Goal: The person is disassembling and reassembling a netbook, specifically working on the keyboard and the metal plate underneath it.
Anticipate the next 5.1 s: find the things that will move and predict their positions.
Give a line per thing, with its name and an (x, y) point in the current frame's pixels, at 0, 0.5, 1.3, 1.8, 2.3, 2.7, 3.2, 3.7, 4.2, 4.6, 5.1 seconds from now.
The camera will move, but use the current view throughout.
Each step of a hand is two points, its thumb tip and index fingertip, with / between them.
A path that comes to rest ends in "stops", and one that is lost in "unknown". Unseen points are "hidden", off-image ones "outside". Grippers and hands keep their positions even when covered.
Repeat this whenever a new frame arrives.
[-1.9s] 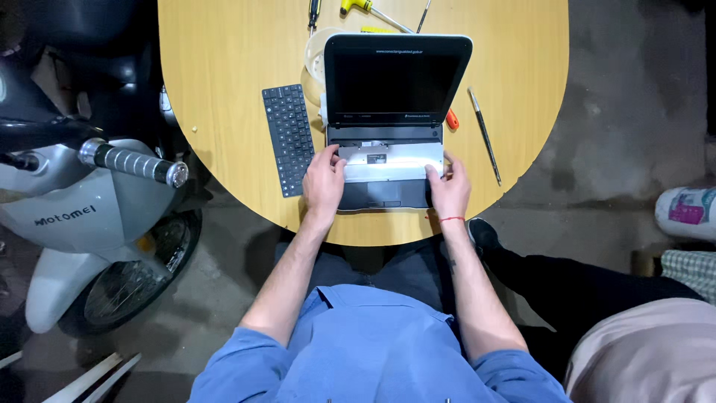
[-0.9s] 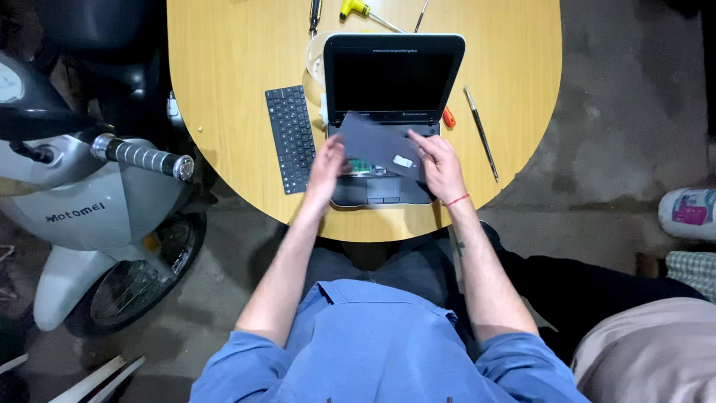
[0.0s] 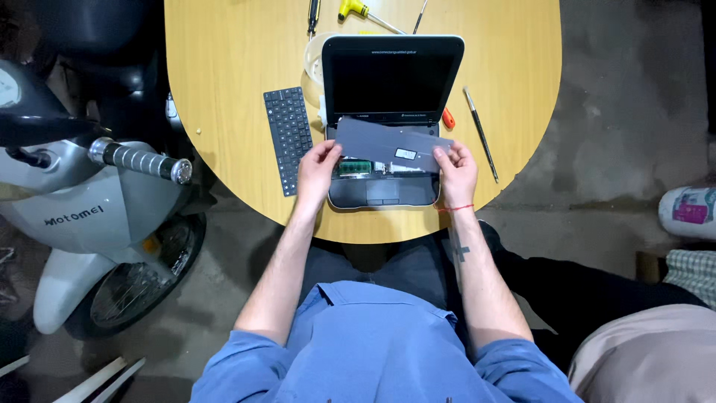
silver metal plate: (393, 146) (383, 157) (386, 150) (382, 149) (386, 152) (382, 162) (380, 159) stops
left hand: (339, 148)/(336, 142) (339, 162)/(327, 133) (339, 149)/(346, 141) (334, 150)/(340, 143) (341, 152)/(347, 150) (341, 156)/(338, 153) (340, 163)/(330, 153) (340, 161)/(330, 150) (331, 155)/(327, 149) (329, 151)/(326, 148) (334, 150)/(329, 146)
right hand: (435, 150)/(445, 138) (433, 166)/(429, 156) (425, 150)/(408, 136) (420, 151)/(404, 141) (404, 168)/(396, 167) (417, 163)/(430, 139) (420, 156)/(423, 141) (418, 160)/(417, 146) (411, 164)/(415, 148) (394, 176)/(408, 151) (399, 174)/(409, 152)

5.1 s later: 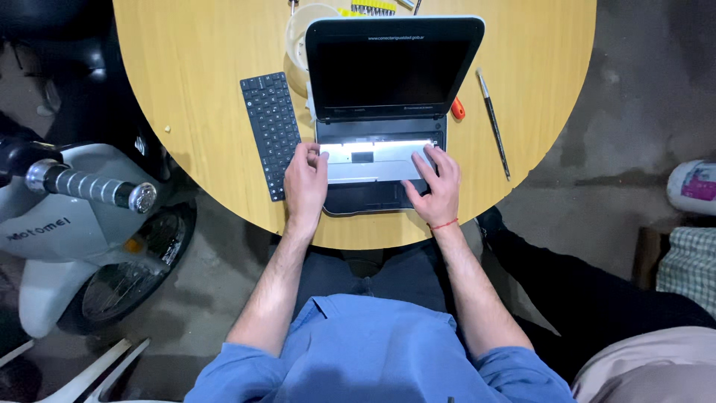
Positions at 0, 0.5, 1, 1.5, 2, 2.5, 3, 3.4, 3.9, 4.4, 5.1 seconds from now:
silver metal plate: (376, 161) (376, 160) (376, 159) (378, 158) (379, 159) (379, 158) (378, 156) (376, 156) (379, 156) (361, 168) (371, 164)
left hand: (326, 156)/(320, 151) (332, 157)/(317, 146) (333, 159)/(320, 146) (336, 158)/(322, 146) (338, 156)/(323, 145) (336, 155)/(322, 143) (334, 153)/(321, 142) (331, 152)/(319, 142) (334, 152)/(321, 142) (312, 161)/(301, 150) (324, 163)/(310, 153)
right hand: (401, 179)/(412, 155) (402, 178)/(412, 160) (405, 176)/(412, 159) (410, 175)/(414, 158) (415, 173)/(419, 157) (420, 172)/(422, 156) (425, 169)/(428, 155) (422, 169)/(427, 154) (423, 168)/(428, 154) (412, 177)/(420, 162) (415, 174)/(424, 161)

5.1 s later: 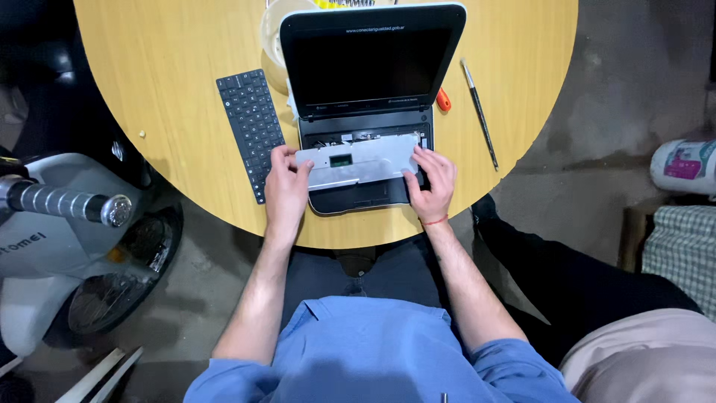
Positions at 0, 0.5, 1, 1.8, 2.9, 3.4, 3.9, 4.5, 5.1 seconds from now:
silver metal plate: (357, 161) (364, 154) (366, 154) stops
left hand: (309, 163)/(294, 152) (321, 154)/(303, 143) (323, 153)/(304, 142) (325, 152)/(307, 142) (326, 151)/(308, 141) (324, 153)/(307, 143) (326, 151)/(309, 141) (326, 152)/(310, 142) (321, 146)/(314, 139)
right hand: (403, 170)/(411, 156) (408, 163)/(413, 151) (412, 164)/(414, 150) (412, 163)/(418, 146) (411, 165)/(415, 142) (410, 165)/(412, 143) (411, 166)/(415, 142) (404, 166)/(414, 144) (406, 165)/(424, 139)

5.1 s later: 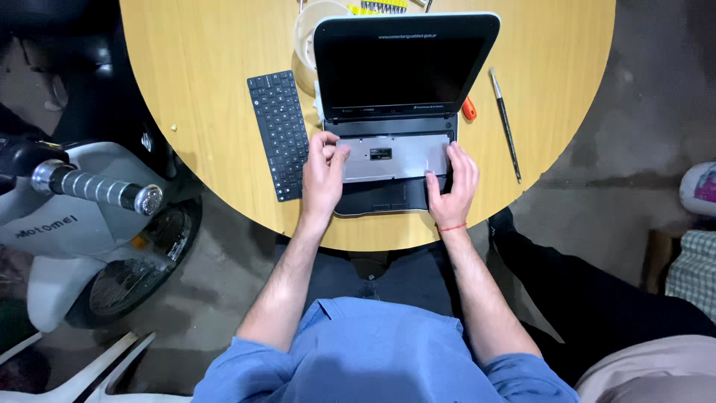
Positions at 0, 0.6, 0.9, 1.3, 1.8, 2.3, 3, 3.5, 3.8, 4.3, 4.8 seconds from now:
left hand: (344, 149)/(337, 142) (333, 147)/(326, 140) (337, 160)/(324, 154) (350, 173)/(335, 151) (352, 180)/(352, 157) (349, 176)/(355, 156) (353, 174)/(353, 151) stops
right hand: (427, 172)/(446, 148) (423, 176)/(446, 150) (420, 178)/(437, 157) (414, 179)/(427, 162) (415, 175)/(425, 160) (419, 173)/(426, 159) (426, 171)/(430, 155) stops

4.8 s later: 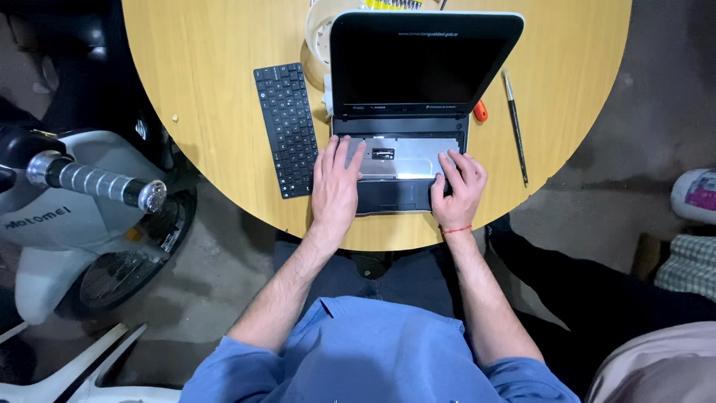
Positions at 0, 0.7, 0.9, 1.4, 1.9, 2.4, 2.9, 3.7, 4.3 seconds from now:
silver metal plate: (399, 158) (400, 157) (401, 157) (400, 157) (401, 156) (403, 156) (403, 158) (403, 161) (406, 171)
left hand: (358, 173)/(363, 147) (366, 175)/(371, 147) (367, 178)/(386, 147) (375, 179)/(390, 147) (394, 174)/(397, 147) (400, 176)/(400, 148) (417, 183)/(421, 154) (439, 209)/(436, 164) (369, 215)/(377, 212)
right hand: (440, 175)/(441, 156) (436, 175)/(434, 155) (435, 175)/(432, 156) (433, 174)/(430, 159) (433, 174)/(429, 158) (431, 174)/(432, 154) (440, 175)/(447, 153) (451, 176)/(468, 150) (451, 179)/(459, 160)

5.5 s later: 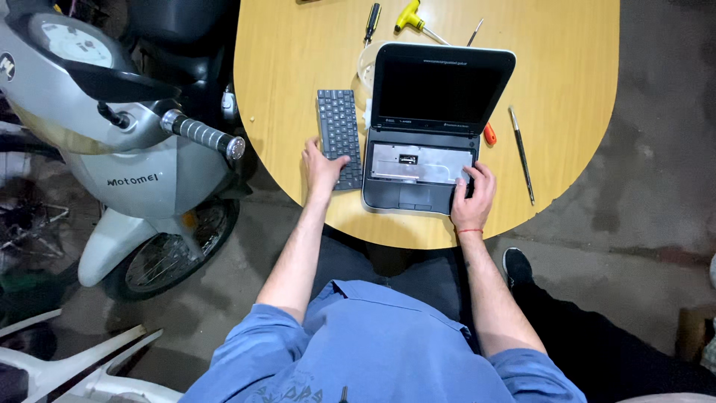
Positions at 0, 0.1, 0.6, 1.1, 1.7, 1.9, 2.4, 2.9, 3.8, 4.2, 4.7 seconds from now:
black netbook keyboard: (340, 139) (340, 137) (342, 140) (374, 154) (418, 180) (416, 180) (422, 176) (421, 175) (425, 178) (426, 177) (429, 171)
orange-handled screwdriver: (489, 133) (489, 133) (489, 133) (489, 133) (489, 133) (489, 133) (489, 133) (489, 133) (508, 131) (509, 155) (476, 157)
left hand: (352, 162)/(318, 139) (344, 152)/(334, 151) (344, 162)/(340, 150) (381, 176)/(373, 168) (379, 180)/(341, 149) (377, 184)/(375, 169) (387, 177)/(389, 173) (391, 179)/(391, 174) (395, 182)/(395, 176) (397, 181)/(394, 173) (399, 173)/(397, 164)
right hand: (461, 178)/(465, 169) (462, 179)/(464, 169) (462, 179)/(465, 168) (437, 194)/(441, 174) (456, 195)/(456, 190) (453, 193)/(453, 191) (481, 196)/(469, 173) (499, 143)/(506, 132) (502, 140)/(511, 135) (509, 164)/(517, 154) (492, 155)/(488, 151)

